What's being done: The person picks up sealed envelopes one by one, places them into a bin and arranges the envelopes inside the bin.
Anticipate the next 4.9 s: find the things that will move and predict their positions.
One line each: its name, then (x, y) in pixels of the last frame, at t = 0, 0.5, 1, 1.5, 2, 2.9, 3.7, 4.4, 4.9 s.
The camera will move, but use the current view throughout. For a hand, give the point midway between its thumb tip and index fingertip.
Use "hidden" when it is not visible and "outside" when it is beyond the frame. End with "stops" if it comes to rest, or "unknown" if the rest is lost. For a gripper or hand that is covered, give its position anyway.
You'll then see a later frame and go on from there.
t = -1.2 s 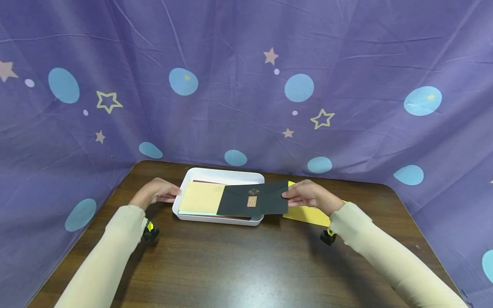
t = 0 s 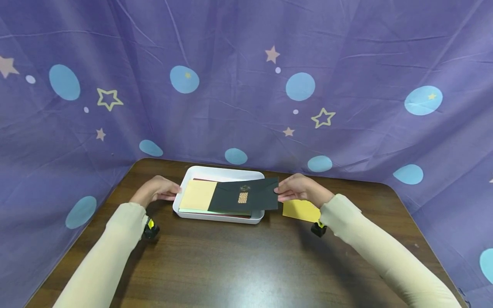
dark green envelope with patterned sticker: (243, 196) (236, 194) (228, 193) (224, 195) (220, 196) (216, 199) stops
right hand: (271, 190) (262, 188) (254, 188) (251, 191) (247, 191) stops

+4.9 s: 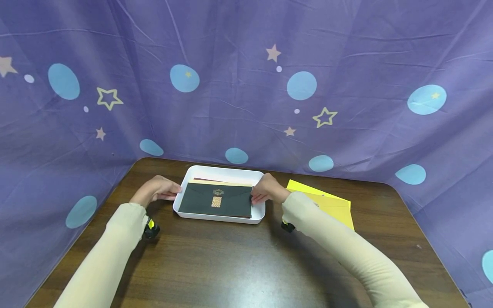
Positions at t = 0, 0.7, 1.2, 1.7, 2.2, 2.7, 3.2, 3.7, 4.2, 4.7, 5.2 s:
golden yellow envelope with round seal: (328, 208) (328, 208) (328, 208) (328, 208) (328, 208) (328, 208) (328, 208) (317, 209) stops
right hand: (246, 195) (254, 190) (275, 186) (294, 188) (306, 195) (311, 199) (315, 203) (319, 206) stops

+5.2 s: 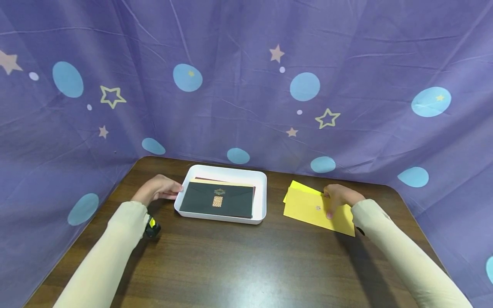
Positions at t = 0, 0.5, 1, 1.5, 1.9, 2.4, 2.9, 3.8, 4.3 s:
golden yellow envelope with round seal: (319, 211) (321, 213) (323, 214) (321, 214) (315, 211) (311, 210) (310, 207) stops
right hand: (322, 209) (322, 209) (330, 212) (334, 212) (328, 211) (336, 214) (337, 211) (333, 204) (335, 202)

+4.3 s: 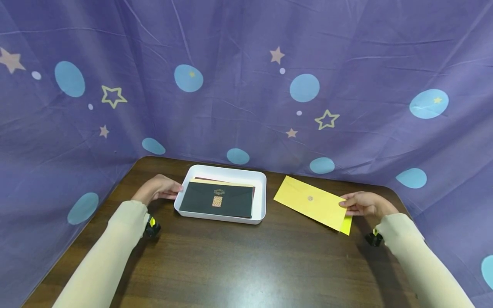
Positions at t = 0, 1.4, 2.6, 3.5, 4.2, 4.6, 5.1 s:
golden yellow envelope with round seal: (310, 203) (309, 198) (304, 195) (282, 196) (271, 203) (268, 202) (262, 202)
right hand: (334, 203) (337, 198) (330, 196) (311, 192) (299, 193) (298, 194) (292, 197)

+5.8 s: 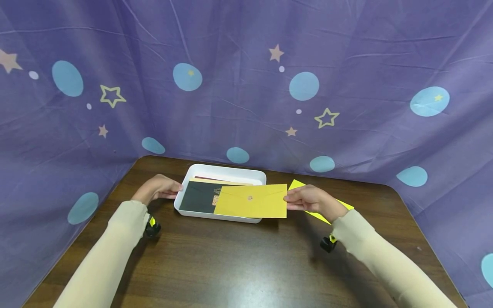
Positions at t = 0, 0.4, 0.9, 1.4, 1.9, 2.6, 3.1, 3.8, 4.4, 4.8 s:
golden yellow envelope with round seal: (251, 201) (249, 199) (243, 197) (239, 194) (234, 195) (229, 194) (226, 193) (223, 193) (220, 193) (219, 194)
right hand: (279, 198) (276, 195) (269, 193) (265, 189) (260, 190) (256, 191) (254, 189) (249, 188) stops

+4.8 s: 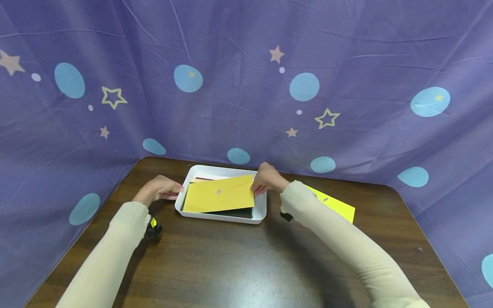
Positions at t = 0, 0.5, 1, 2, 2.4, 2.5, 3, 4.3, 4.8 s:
right hand: (247, 190) (249, 191) (249, 192) (251, 191) (254, 187) (257, 187) (276, 186) (321, 192) (329, 197)

